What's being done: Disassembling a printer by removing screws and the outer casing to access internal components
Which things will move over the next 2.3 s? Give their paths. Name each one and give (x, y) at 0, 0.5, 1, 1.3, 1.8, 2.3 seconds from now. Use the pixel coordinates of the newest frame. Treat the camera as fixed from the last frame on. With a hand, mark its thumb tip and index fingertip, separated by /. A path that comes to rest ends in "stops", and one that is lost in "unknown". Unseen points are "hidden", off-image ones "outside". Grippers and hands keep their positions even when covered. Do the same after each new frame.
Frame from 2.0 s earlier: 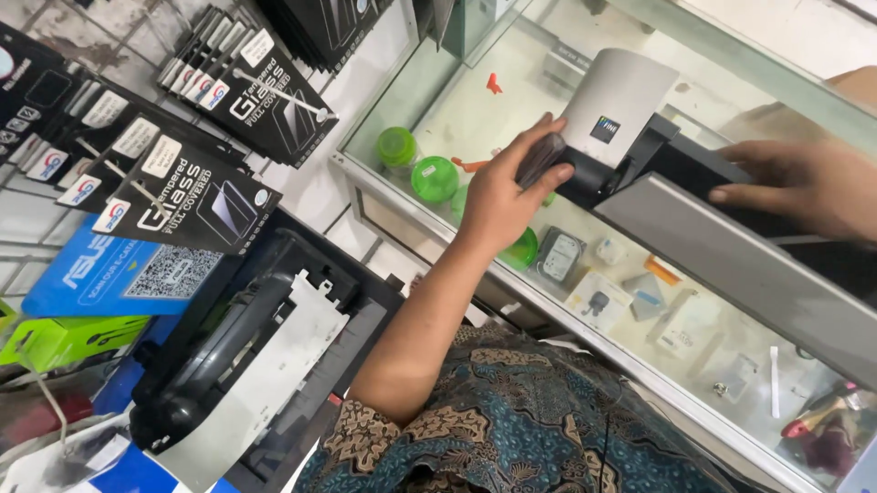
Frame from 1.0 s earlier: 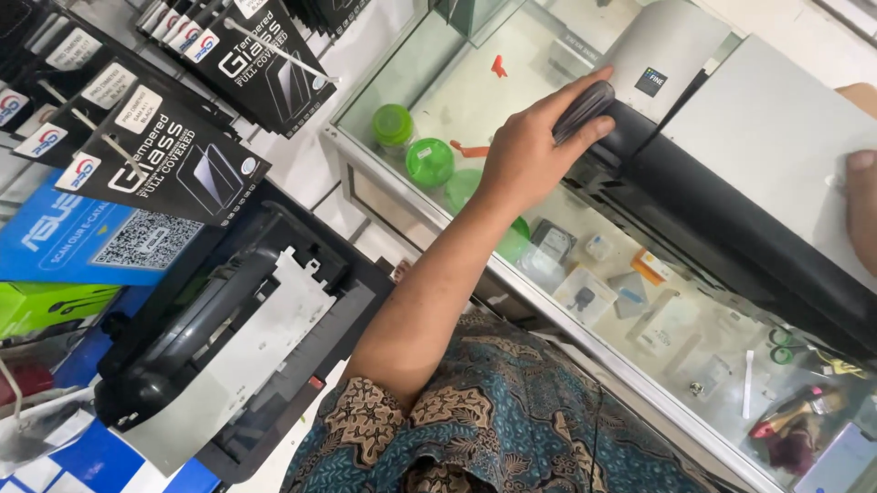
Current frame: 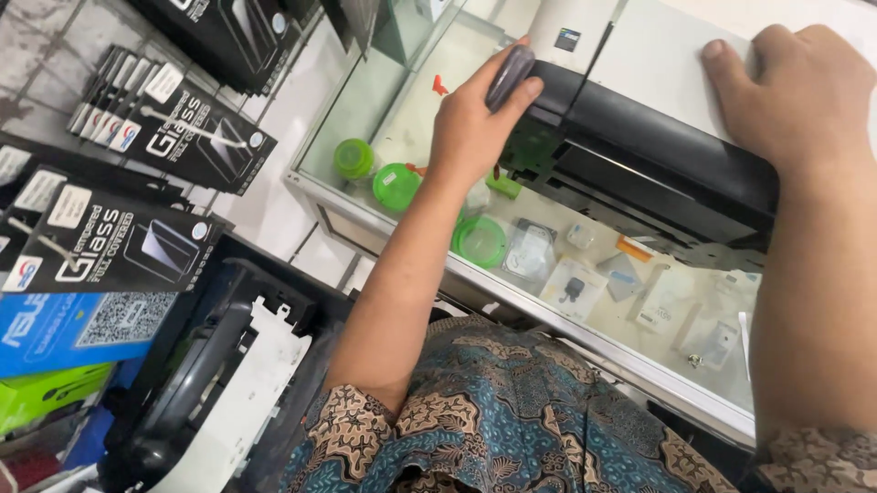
grey and black Canon printer: (692, 137) (698, 149) (719, 145) (722, 145) (741, 145) (747, 153)
dark-handled screwdriver: (508, 79) (569, 35) outside outside (874, 12) outside
left hand: (537, 84)/(526, 45) outside unknown
right hand: (716, 43)/(765, 80) (704, 47)/(752, 88) (705, 42)/(744, 78) (708, 43)/(747, 75) (714, 47)/(740, 66) (713, 48)/(747, 85)

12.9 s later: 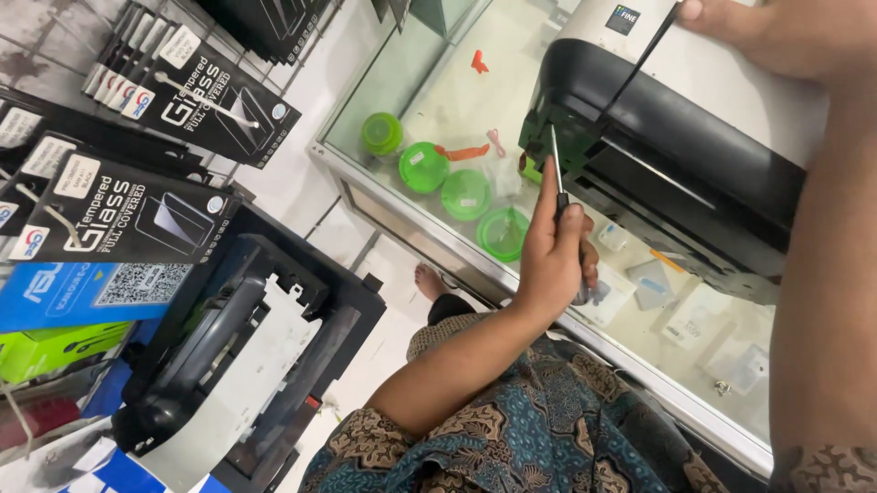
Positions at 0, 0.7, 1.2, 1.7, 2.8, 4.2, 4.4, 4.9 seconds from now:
dark-handled screwdriver: (563, 208) (594, 204) (590, 195) (623, 188) (602, 200) (527, 194) (526, 192) (574, 199)
left hand: (570, 210)/(546, 163) (601, 190)/(560, 145) (597, 185)/(559, 144) (624, 169)/(572, 140) (607, 195)/(610, 210) (524, 208)/(530, 170) (522, 205)/(528, 167) (582, 212)/(560, 170)

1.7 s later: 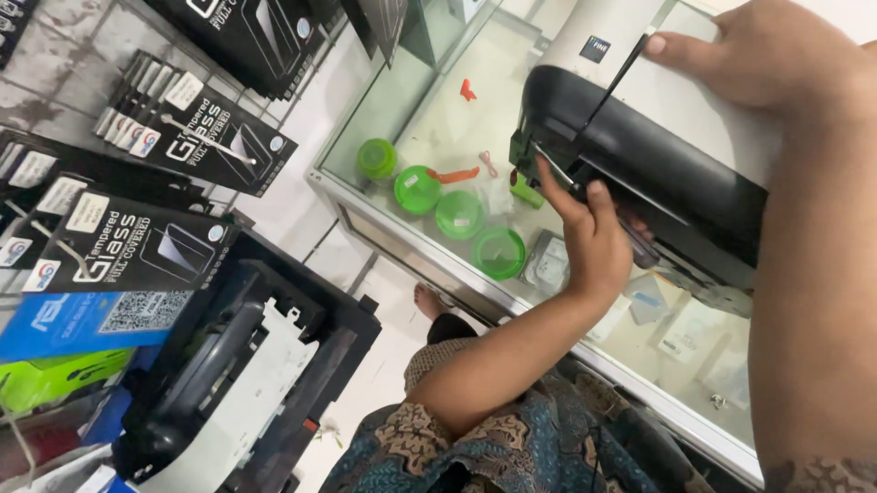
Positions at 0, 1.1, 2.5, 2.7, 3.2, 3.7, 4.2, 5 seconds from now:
grey and black Canon printer: (685, 157) (687, 155) (682, 158) (686, 155) (685, 157) (689, 157) (687, 156) (720, 169)
dark-handled screwdriver: (592, 203) (576, 215) (503, 211) (502, 210) (548, 215) (539, 205) (528, 205) (586, 284)
left hand: (590, 186)/(543, 159) (580, 210)/(584, 224) (501, 224)/(506, 188) (498, 222)/(504, 186) (555, 227)/(534, 187) (547, 209)/(529, 168) (535, 209)/(523, 168) (601, 292)/(604, 266)
right hand: (643, 39)/(726, 65) (641, 40)/(718, 81) (648, 41)/(724, 64) (649, 37)/(723, 52) (640, 48)/(729, 91) (646, 45)/(728, 81) (645, 43)/(728, 69) (647, 39)/(704, 62)

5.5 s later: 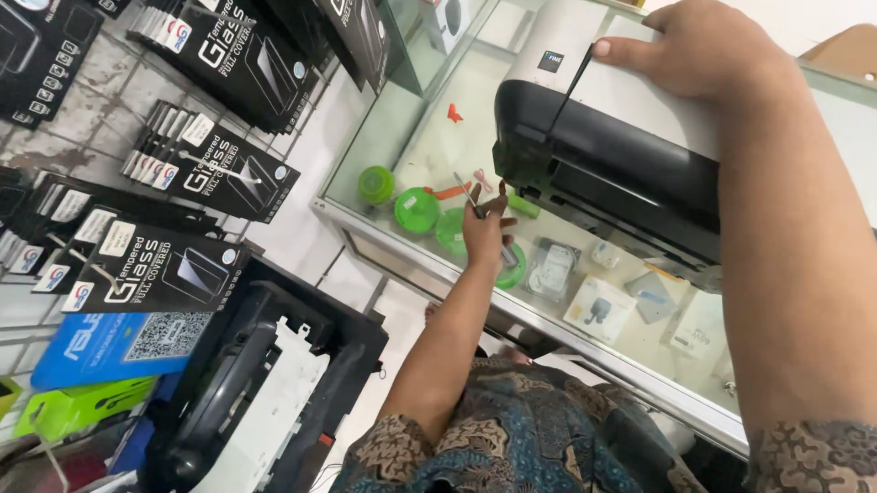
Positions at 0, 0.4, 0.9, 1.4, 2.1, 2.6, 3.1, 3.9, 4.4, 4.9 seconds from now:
grey and black Canon printer: (665, 151) (660, 150) (654, 149) (672, 156) (642, 150) (707, 167) (724, 174) (709, 165) (727, 178) (725, 191)
dark-handled screwdriver: (481, 214) (502, 223) (511, 227) (587, 277) (420, 214) (489, 99) (541, 60) (579, 25) (736, 80) (698, 171)
small reddish-brown piece: (502, 188) (523, 204) (532, 212) (625, 270) (446, 184) stops
left hand: (503, 197)/(481, 184) (523, 216)/(524, 205) (531, 217)/(532, 215) (614, 275)/(618, 270) (423, 202)/(427, 205) (530, 85)/(506, 57) (585, 71)/(521, 66) (614, 35)/(578, 19) (767, 141)/(727, 78) (696, 185)/(678, 188)

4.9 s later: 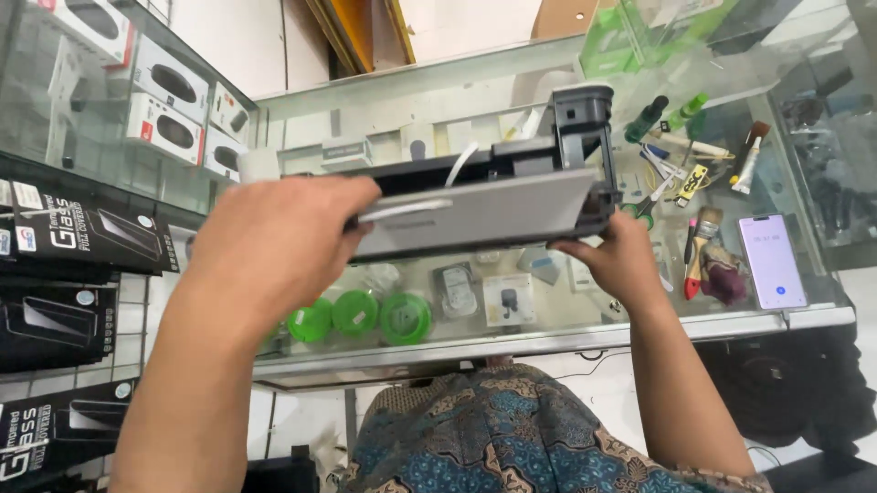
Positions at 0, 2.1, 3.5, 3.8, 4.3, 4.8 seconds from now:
grey and black Canon printer: (432, 199) (445, 189) (435, 190) (420, 195) (417, 232) (407, 353)
dark-handled screwdriver: (356, 219) (412, 151) (548, 269) (539, 281) (483, 349) (350, 416)
left hand: (362, 229)/(354, 237) (441, 132)/(411, 148) (567, 276)/(558, 202) (554, 288)/(537, 215) (484, 331)/(505, 319) (341, 407)/(371, 408)
right hand: (554, 249)/(568, 228) (550, 226)/(563, 210) (559, 230)/(576, 224) (541, 244)/(563, 231) (524, 264)/(563, 230) (498, 461)/(482, 451)

